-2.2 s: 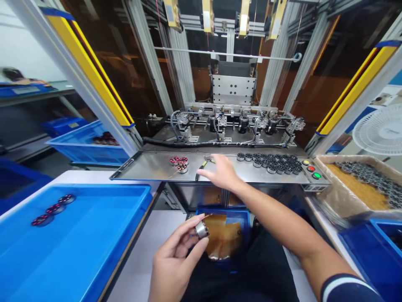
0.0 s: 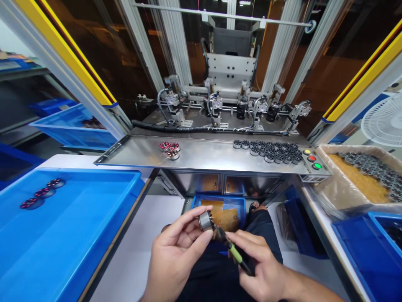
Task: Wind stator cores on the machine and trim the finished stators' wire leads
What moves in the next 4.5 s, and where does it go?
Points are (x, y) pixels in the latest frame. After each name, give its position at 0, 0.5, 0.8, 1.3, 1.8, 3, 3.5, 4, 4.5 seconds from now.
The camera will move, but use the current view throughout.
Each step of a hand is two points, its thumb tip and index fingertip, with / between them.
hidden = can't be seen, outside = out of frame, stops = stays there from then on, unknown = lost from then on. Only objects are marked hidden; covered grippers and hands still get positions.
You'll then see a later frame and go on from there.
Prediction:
copper-wound stator: (207, 221) (206, 223) (208, 226) (206, 225) (206, 226) (210, 235) (210, 231) stops
green and black wire cutters: (235, 252) (244, 272) (237, 258) (232, 255) (232, 256) (249, 249) (244, 262) (240, 259) (239, 260)
left hand: (210, 229)/(206, 209) (199, 226)/(199, 216) (201, 227)/(201, 222) (200, 229)/(202, 223) (201, 232)/(204, 227) (205, 241)/(208, 226) (202, 242)/(200, 224) (201, 243)/(195, 226) (200, 242)/(190, 223)
right hand: (240, 270)/(221, 236) (248, 294)/(232, 251) (245, 277)/(224, 237) (241, 272)/(219, 235) (244, 272)/(220, 235) (252, 267)/(231, 234) outside/(226, 249) outside/(222, 246) (241, 295)/(219, 267)

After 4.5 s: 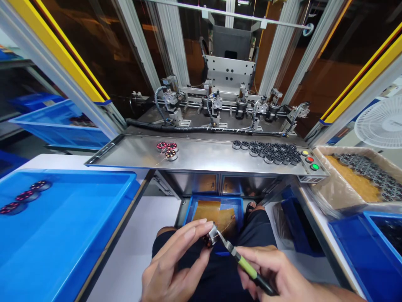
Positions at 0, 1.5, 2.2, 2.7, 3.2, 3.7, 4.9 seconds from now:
copper-wound stator: (212, 236) (166, 253) outside outside stops
red-wound stator: (161, 147) (161, 147) (161, 147) (161, 147) (156, 144) (170, 228) (213, 236)
green and black wire cutters: (246, 266) (239, 211) (202, 146) (201, 147) (204, 147) (214, 155) (214, 155)
left hand: (202, 247)/(194, 229) (143, 276)/(148, 226) outside (46, 177)/(27, 172) (158, 136)/(159, 134) (172, 233)/(137, 206) (214, 246)/(195, 211)
right hand: outside/(223, 273) (242, 225)/(231, 198) (203, 151)/(206, 144) (202, 151)/(204, 145) (203, 152)/(206, 148) (190, 205)/(200, 200) (239, 260)/(231, 259)

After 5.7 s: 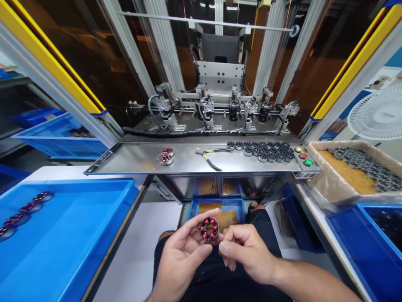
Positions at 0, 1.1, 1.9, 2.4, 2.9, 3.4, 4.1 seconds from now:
red-wound stator: (209, 229) (210, 236) (200, 235) (203, 238) (205, 244) (204, 241) (208, 242)
left hand: (212, 245)/(210, 214) (216, 240)/(211, 224) (207, 240)/(202, 223) (210, 243)/(206, 226) (211, 248)/(212, 228) (210, 245)/(208, 225) (210, 257)/(213, 226)
right hand: (218, 246)/(226, 258) (226, 221)/(224, 235) (235, 226)/(229, 220) (216, 237)/(219, 238) (222, 242)/(218, 236) (222, 256)/(215, 257) (219, 256)/(214, 252)

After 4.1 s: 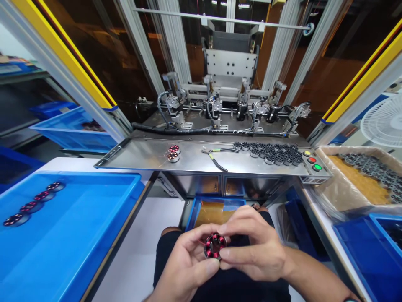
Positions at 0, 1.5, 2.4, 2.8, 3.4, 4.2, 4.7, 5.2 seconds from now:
red-wound stator: (215, 247) (216, 249) (225, 249) (225, 247) (222, 248) (217, 243) (218, 239) (226, 235)
left hand: (216, 262)/(219, 229) (186, 271)/(205, 231) (215, 245)/(233, 247) (221, 257)/(226, 235) (194, 252)/(213, 234) (214, 234)/(239, 250) (205, 221)/(236, 251) (222, 248)/(214, 221)
right hand: (226, 262)/(221, 258) (235, 246)/(229, 251) (242, 253)/(234, 254) (241, 264)/(239, 249) (237, 245)/(231, 250) (235, 238)/(232, 244) (235, 242)/(231, 247) (238, 225)/(237, 232)

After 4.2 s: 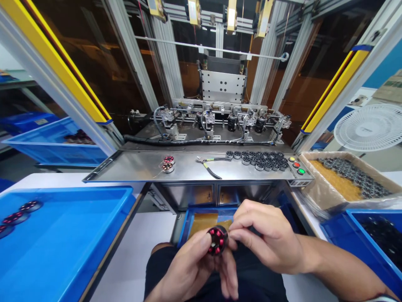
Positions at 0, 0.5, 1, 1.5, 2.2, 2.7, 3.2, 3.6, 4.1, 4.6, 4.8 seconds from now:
red-wound stator: (217, 240) (218, 236) (225, 232) (214, 227) (228, 237) (228, 242) (228, 241) (223, 241) (226, 248) (226, 227) (227, 232)
left hand: (214, 234)/(236, 246) (205, 223)/(234, 247) (221, 245)/(213, 223) (217, 240)/(206, 235) (221, 252)/(214, 214) (221, 245)/(230, 227) (223, 252)/(226, 224) (221, 258)/(222, 226) (218, 254)/(226, 232) (220, 228)/(224, 215) (222, 231)/(226, 233)
right hand: (233, 232)/(231, 239) (233, 234)/(230, 240) (234, 222)/(234, 229) (224, 240)/(225, 250) (229, 257)/(229, 229) (234, 251)/(236, 232) (236, 249)/(237, 234) (240, 255)/(238, 239) (236, 266)/(228, 255) (234, 260)/(234, 231) (232, 243)/(233, 230)

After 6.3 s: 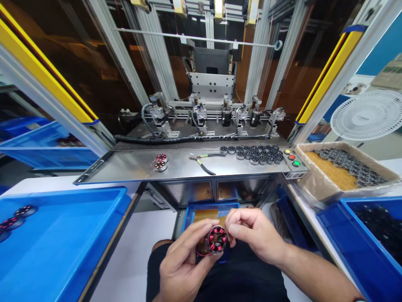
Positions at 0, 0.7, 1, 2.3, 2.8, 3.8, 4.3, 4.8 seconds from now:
left hand: (216, 249)/(213, 228) (218, 248)/(214, 226) (218, 249)/(215, 228) (219, 252)/(216, 226) (220, 249)/(217, 225) (221, 250)/(222, 231) stops
right hand: (227, 230)/(232, 235) (231, 232)/(235, 238) (240, 246)/(231, 243) (230, 234)/(234, 243) (229, 236)/(233, 239) (228, 249)/(233, 240) (227, 241)/(234, 240) (232, 235)/(234, 241)

